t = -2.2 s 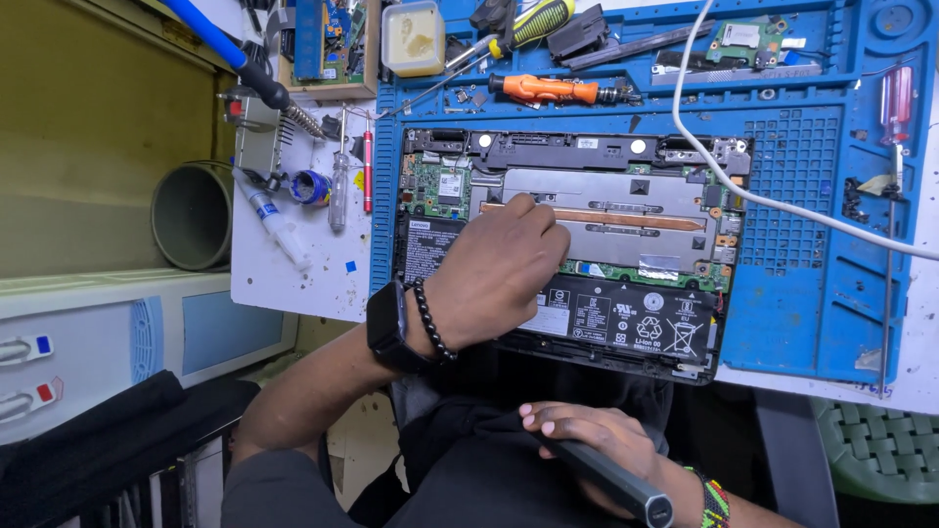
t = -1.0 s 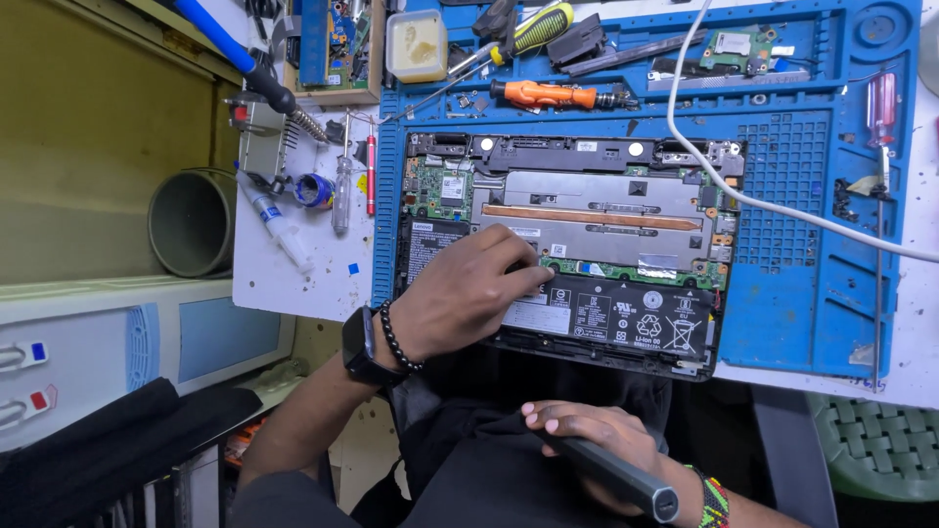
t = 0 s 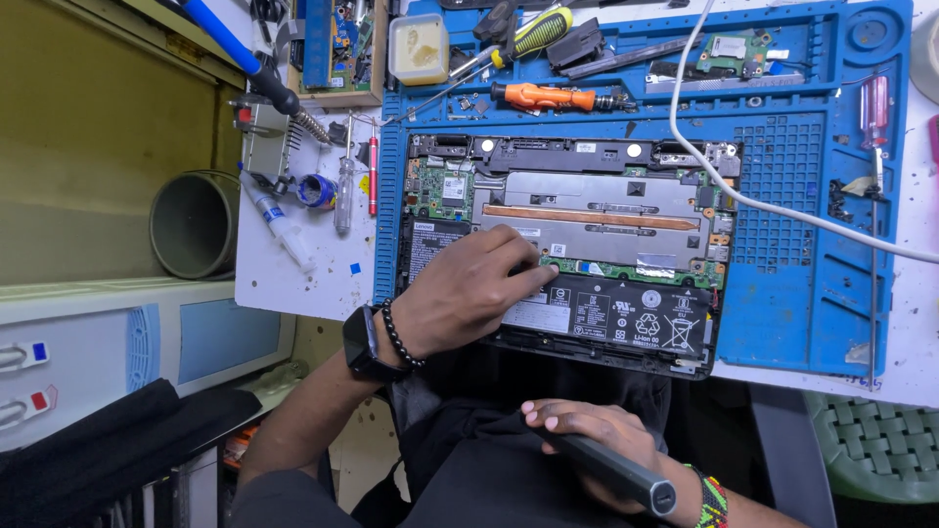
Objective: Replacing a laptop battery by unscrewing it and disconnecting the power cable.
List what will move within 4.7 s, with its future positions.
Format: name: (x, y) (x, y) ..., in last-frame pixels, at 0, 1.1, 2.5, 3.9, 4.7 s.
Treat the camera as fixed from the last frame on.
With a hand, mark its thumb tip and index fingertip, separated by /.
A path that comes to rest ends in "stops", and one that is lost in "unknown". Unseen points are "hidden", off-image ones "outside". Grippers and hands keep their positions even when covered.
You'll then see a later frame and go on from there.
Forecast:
dark grey electric screwdriver: (607, 465) (613, 466) (668, 274) (663, 289) (687, 301)
left hand: (522, 273)/(549, 270) (527, 272)/(547, 264) (465, 295)/(459, 276) (530, 266)/(539, 253) (521, 257)/(535, 253)
right hand: (543, 448)/(545, 427) (543, 446)/(546, 427) (644, 265)/(672, 255) (628, 272)/(659, 267) (636, 282)/(673, 275)

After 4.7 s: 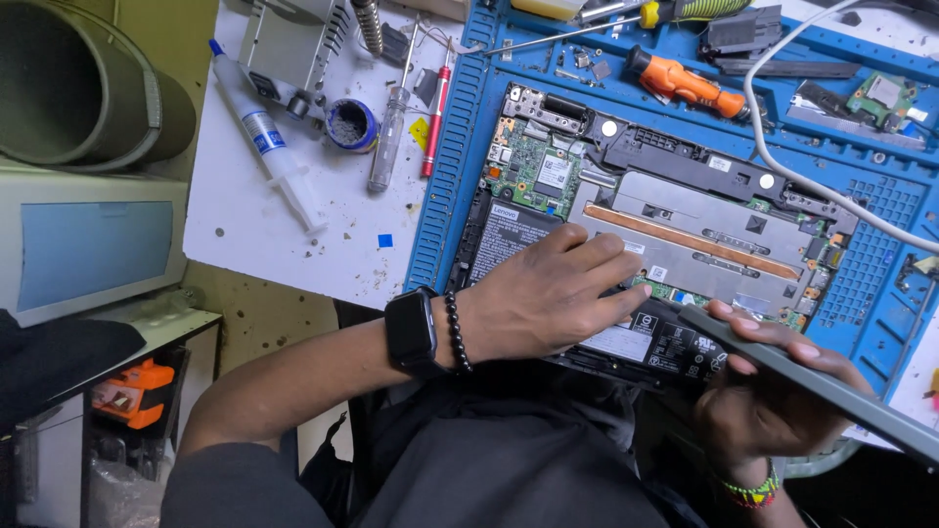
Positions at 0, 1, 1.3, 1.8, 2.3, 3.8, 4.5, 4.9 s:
dark grey electric screwdriver: (810, 381) (806, 377) (803, 382) (800, 349) (795, 354) (796, 384) (803, 389) (811, 392)
left hand: (618, 287)/(638, 287) (610, 280)/(629, 288) (615, 285)/(626, 290) (604, 287)/(590, 302) (604, 330)/(589, 310) (609, 300)/(597, 303) (625, 300)/(616, 302) (625, 302)/(612, 311)
right hand: (740, 340)/(800, 351) (727, 337)/(792, 350) (757, 362)/(780, 350) (731, 339)/(734, 317) (707, 326)/(731, 316) (706, 353)/(716, 333) stops

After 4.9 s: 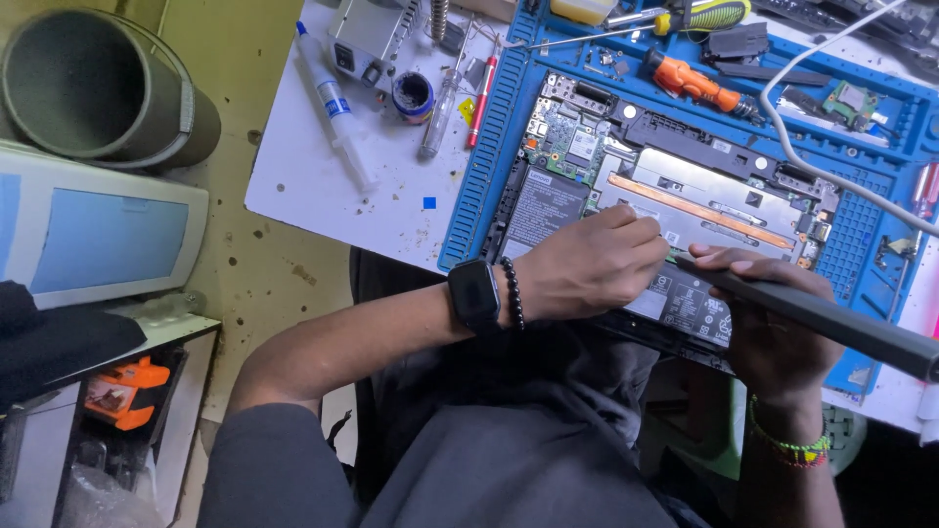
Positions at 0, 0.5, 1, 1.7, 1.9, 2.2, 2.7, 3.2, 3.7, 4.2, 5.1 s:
dark grey electric screwdriver: (814, 312) (840, 317) (828, 313) (821, 297) (823, 295) (844, 291) (835, 292) (836, 289) (825, 288) (804, 282) (810, 270)
left hand: (647, 253)/(634, 265) (656, 261)/(637, 267) (668, 267)/(640, 264) (662, 265)/(646, 259) (665, 268)/(643, 258) (664, 274)/(648, 256) (660, 277)/(654, 255) (661, 275)/(657, 254) stops
right hand: (722, 289)/(727, 272) (732, 296)/(747, 276) (727, 294)/(741, 275) (717, 287)/(732, 265) (723, 284)/(734, 263) (760, 293)/(779, 262) (733, 297)/(756, 261) (727, 291)/(757, 259) (718, 284)/(739, 263) (711, 267)/(725, 258) (705, 265)/(730, 252)

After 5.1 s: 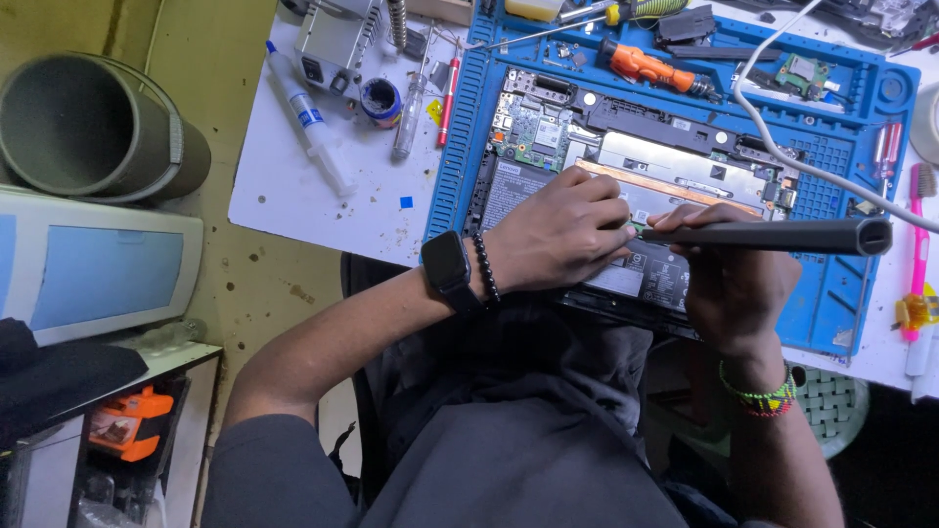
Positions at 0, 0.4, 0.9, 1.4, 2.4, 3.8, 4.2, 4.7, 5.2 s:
dark grey electric screwdriver: (766, 235) (764, 234) (762, 233) (771, 197) (851, 301) outside outside outside outside
left hand: (634, 253)/(618, 237) (634, 252)/(616, 238) (634, 255)/(610, 240) (632, 254)/(609, 238) (633, 272)/(617, 240) (851, 282)/(832, 283) (853, 279)/(829, 281) (892, 293)/(894, 289) (690, 285)/(692, 259)
right hand: (669, 241)/(690, 225) (672, 234)/(687, 223) (668, 239)/(684, 225) (678, 221)/(672, 215) (813, 293)/(739, 296) outside outside outside outside

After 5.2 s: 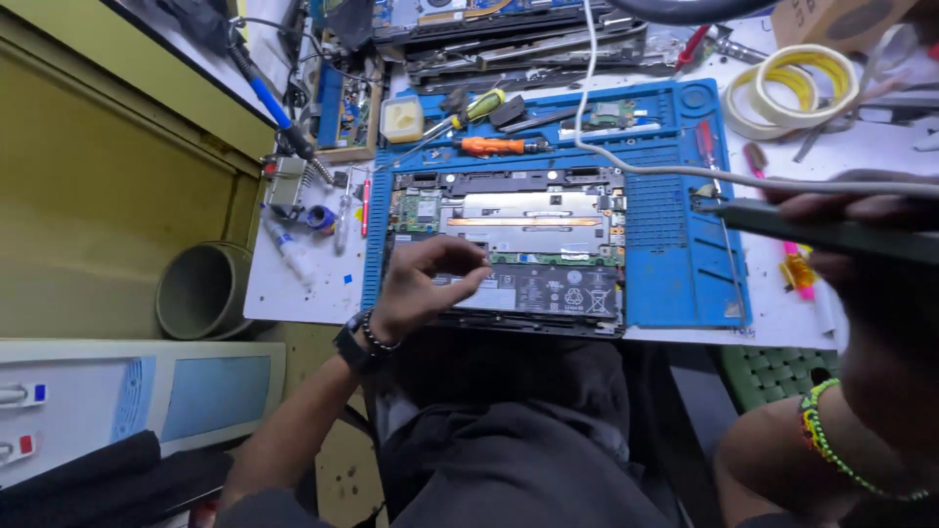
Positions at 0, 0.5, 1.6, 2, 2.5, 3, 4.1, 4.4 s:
dark grey electric screwdriver: (829, 232) (526, 230) (517, 253) stops
left hand: (486, 277)/(482, 258) (399, 291)/(389, 276) (439, 252)/(437, 248) (439, 249)/(437, 251) (441, 255)/(439, 248) (431, 275)/(433, 256) (436, 272)/(437, 251) (437, 267)/(437, 249)
right hand: (817, 249)/(845, 223) (514, 291)/(490, 253) (486, 299)/(491, 252) stops

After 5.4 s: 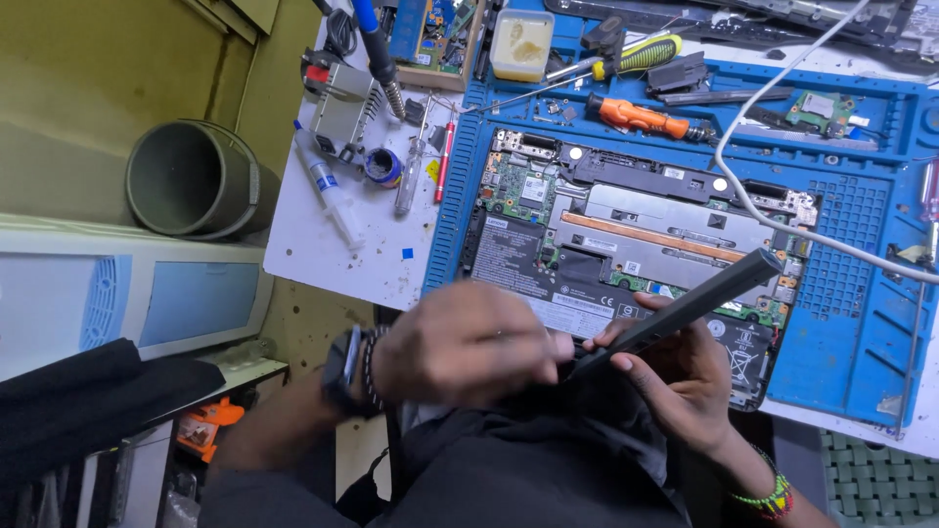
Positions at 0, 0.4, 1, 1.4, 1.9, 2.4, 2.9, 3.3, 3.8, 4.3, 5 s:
dark grey electric screwdriver: (678, 312) (697, 309) (717, 303) (653, 296) (634, 293) (633, 289) (632, 286) (620, 284) (612, 282) (616, 280) (618, 277)
right hand: (622, 360)/(639, 298) (637, 355)/(657, 293) (636, 314)/(682, 272) (622, 296)/(659, 278) (618, 296)/(651, 283) (610, 295)/(647, 275) (606, 291)/(650, 272) (594, 285)/(631, 273) (584, 271)/(601, 269) (586, 266)/(603, 266) (590, 263)/(603, 265)

